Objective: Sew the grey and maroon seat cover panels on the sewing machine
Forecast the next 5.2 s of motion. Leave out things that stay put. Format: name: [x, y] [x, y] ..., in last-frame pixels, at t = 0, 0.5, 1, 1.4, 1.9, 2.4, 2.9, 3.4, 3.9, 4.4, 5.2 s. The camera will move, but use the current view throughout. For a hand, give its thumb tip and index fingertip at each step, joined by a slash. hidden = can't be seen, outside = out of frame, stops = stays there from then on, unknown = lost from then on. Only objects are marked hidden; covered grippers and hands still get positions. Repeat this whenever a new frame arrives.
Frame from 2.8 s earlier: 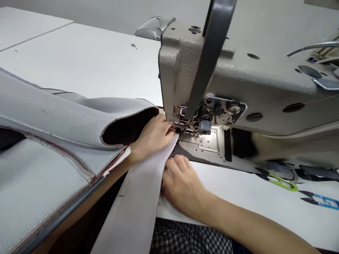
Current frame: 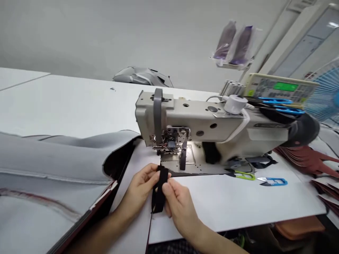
grey and maroon seat cover: [58, 185] [58, 185] [71, 180] [70, 177] [60, 182] [57, 179] [56, 182] [71, 188] [81, 171] [72, 175] [71, 181]
black elastic strap: [159, 189] [151, 177] [150, 162] [154, 160] [151, 156] [149, 152] [149, 152] [149, 152] hidden hidden hidden
left hand: [165, 170]/[163, 173] [156, 164]/[159, 165] [152, 158]/[153, 157] [154, 157]/[155, 159] [153, 161]/[158, 160] [158, 170]/[154, 165] [145, 181]/[150, 175] [147, 202]/[159, 190] [150, 177]/[160, 170] [147, 174]/[151, 169] [150, 175]/[160, 167]
right hand: [161, 187]/[160, 197] [162, 183]/[159, 190] [162, 187]/[151, 184] [161, 185]/[150, 186] [163, 175]/[153, 180] [160, 194]/[160, 191] [147, 230]/[149, 220] [144, 250]/[140, 241] [149, 207]/[146, 207] [151, 176]/[151, 179] [156, 201]/[152, 198]

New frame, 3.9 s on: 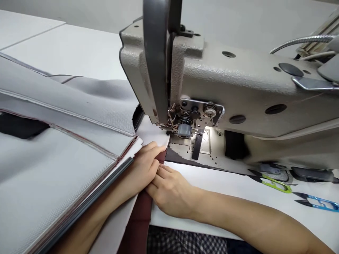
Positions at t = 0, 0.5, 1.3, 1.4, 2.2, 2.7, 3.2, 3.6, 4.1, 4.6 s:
grey and maroon seat cover: [69, 138] [53, 141] [55, 147] [63, 144] [51, 151] [59, 149] [52, 142] [44, 158] [52, 138] [63, 121]
left hand: [153, 158]/[166, 151] [148, 155]/[155, 149] [154, 155]/[167, 147] [155, 152]/[166, 148] [154, 158]/[164, 153] [151, 161]/[166, 154] [156, 147]/[164, 148] [150, 170]/[165, 158] [151, 165]/[166, 161] [157, 153]/[166, 150]
right hand: [149, 188]/[146, 186] [154, 157]/[154, 159] [156, 185]/[153, 179] [159, 178]/[156, 175] [161, 162]/[160, 157] [139, 237]/[137, 219] [149, 203]/[144, 195] [151, 209]/[149, 200] [153, 196]/[148, 184] [183, 162]/[168, 161]

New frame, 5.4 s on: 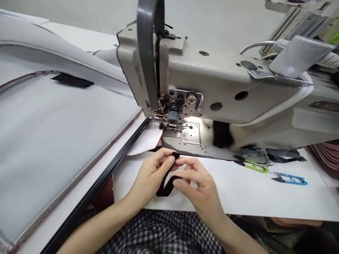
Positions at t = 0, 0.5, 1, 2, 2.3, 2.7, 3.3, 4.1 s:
grey and maroon seat cover: [61, 120] [61, 120] [45, 120] [55, 118] [49, 117] [48, 106] [54, 103] [54, 100]
black elastic strap: [166, 180] [168, 180] [149, 141] [157, 140] [156, 139] [158, 128] [151, 125] hidden
left hand: [176, 155]/[178, 157] [173, 167]/[178, 170] [143, 139]/[148, 141] [153, 135]/[154, 136] [147, 140]/[154, 143] [155, 131]/[159, 131] [153, 140]/[155, 143] [155, 126]/[158, 131]
right hand: [172, 182]/[169, 182] [178, 165]/[185, 170] [157, 147]/[156, 150] [158, 161]/[153, 159] [158, 157]/[152, 156] [161, 149]/[154, 143] [169, 141]/[156, 138] [169, 140]/[157, 137]

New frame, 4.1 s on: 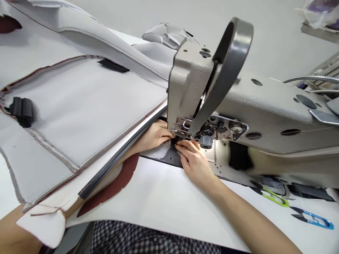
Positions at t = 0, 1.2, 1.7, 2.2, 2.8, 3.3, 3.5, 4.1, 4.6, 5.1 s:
grey and maroon seat cover: [90, 106] hidden hidden outside outside hidden outside [16, 139] [8, 131] outside
right hand: [184, 153]/[173, 147] [184, 155]/[174, 153] [118, 189]/[93, 188] [37, 176]/[28, 163] [110, 158]/[111, 164] [84, 171]/[78, 145] [61, 173]/[64, 154] [101, 213]/[99, 188] [89, 178]/[125, 145] [124, 147]/[130, 150]

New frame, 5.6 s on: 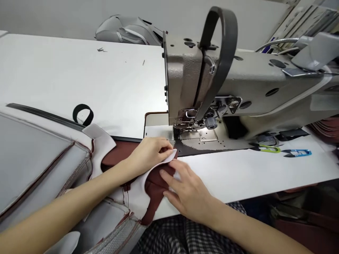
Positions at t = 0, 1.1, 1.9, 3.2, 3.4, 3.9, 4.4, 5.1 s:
grey and maroon seat cover: [71, 173] [80, 170] [81, 166] [92, 167] [93, 165] [95, 190] [77, 176] [95, 161]
left hand: [175, 150]/[173, 152] [171, 132]/[168, 135] [170, 129]/[167, 134] [171, 144]/[173, 146] [173, 140]/[174, 144] [168, 139]/[172, 139] [169, 147]/[177, 149] [173, 142]/[177, 144]
right hand: [165, 191]/[161, 172] [176, 150]/[171, 153] [179, 147]/[174, 151] [179, 165]/[173, 159] [180, 158]/[174, 154] [173, 146]/[173, 149] [181, 158]/[172, 150] [183, 151]/[179, 153]

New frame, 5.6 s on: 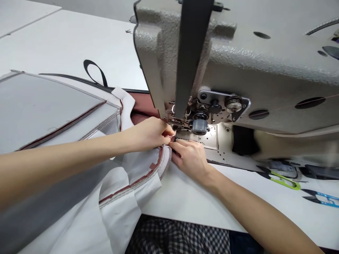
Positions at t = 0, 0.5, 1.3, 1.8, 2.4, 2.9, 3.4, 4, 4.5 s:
grey and maroon seat cover: [74, 134] [77, 130] [69, 132] [66, 152] [81, 99] [74, 116] [79, 114] [81, 113] [73, 117]
left hand: [166, 137]/[160, 140] [169, 136]/[165, 142] [167, 133]/[173, 137] [160, 139]/[171, 137] [164, 146]/[163, 139] [153, 140]/[161, 143] [156, 142]/[164, 141] [161, 134]/[163, 139] [156, 131]/[160, 134]
right hand: [171, 147]/[169, 146] [176, 143]/[171, 143] [179, 142]/[172, 143] [179, 146]/[173, 142] [167, 147]/[162, 144] [171, 148]/[169, 149] [168, 150]/[166, 143] [170, 137]/[166, 141] [169, 139]/[165, 142]

